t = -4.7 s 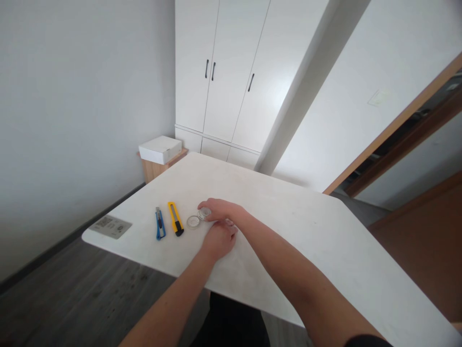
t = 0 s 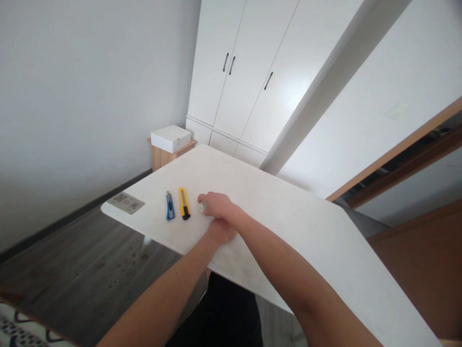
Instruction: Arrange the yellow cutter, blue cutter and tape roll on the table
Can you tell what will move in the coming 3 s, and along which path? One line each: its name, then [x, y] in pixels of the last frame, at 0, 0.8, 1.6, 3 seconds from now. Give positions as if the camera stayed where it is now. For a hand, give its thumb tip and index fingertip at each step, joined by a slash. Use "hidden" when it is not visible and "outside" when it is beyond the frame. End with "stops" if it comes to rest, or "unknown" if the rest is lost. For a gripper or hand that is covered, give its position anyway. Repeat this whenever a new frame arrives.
stack of clear tape rolls: [203, 207] [258, 239] [262, 240] [262, 240]
right hand: [206, 210]/[200, 202] [260, 247]/[253, 234] [293, 277]/[290, 250] [270, 259]/[266, 229]

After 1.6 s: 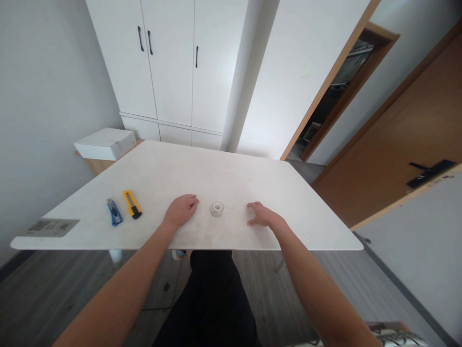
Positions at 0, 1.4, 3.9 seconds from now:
yellow utility cutter: [133, 204] [133, 204] [128, 196]
right hand: [250, 225]/[247, 207] [229, 219]/[223, 198] [125, 208]/[132, 202]

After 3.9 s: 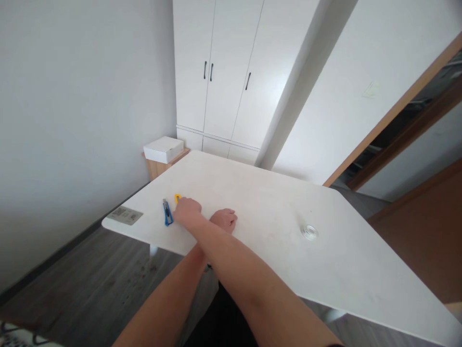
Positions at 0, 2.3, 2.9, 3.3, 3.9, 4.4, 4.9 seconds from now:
yellow utility cutter: [178, 200] [313, 248] stops
blue utility cutter: [167, 212] [219, 207] [314, 257] stops
right hand: [175, 211]/[179, 205] [224, 217]/[224, 214] [327, 266]/[320, 258] [354, 255]/[347, 250] [349, 261]/[339, 252] stops

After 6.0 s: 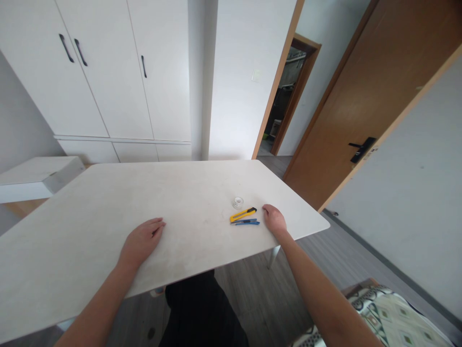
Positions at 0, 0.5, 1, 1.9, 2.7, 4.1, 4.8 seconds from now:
yellow utility cutter: [243, 214] [243, 214] [243, 214] [243, 214] [238, 215] [52, 232] [67, 233]
blue utility cutter: [246, 222] [246, 222] [246, 222] [244, 222] [244, 220] [41, 243] [37, 264]
right hand: [267, 210]/[262, 208] [267, 211]/[262, 208] [267, 211]/[261, 208] [252, 221]/[247, 219] [248, 222]/[243, 215] [67, 236]/[67, 233] [236, 207]/[237, 195]

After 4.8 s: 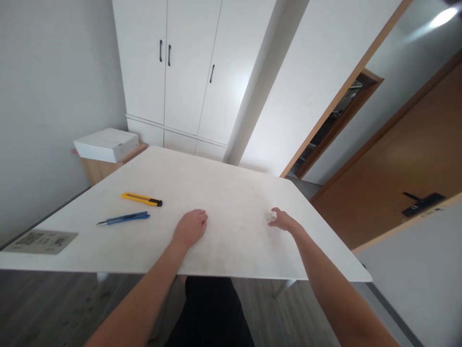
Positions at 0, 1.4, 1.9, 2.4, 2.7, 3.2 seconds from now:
stack of clear tape rolls: [271, 218] [142, 231] [139, 233] [168, 210] stops
right hand: [271, 223]/[273, 211] [144, 233]/[142, 220] [142, 236]/[141, 222] [165, 210]/[174, 202] [168, 203]/[176, 199] [184, 201]/[186, 194]

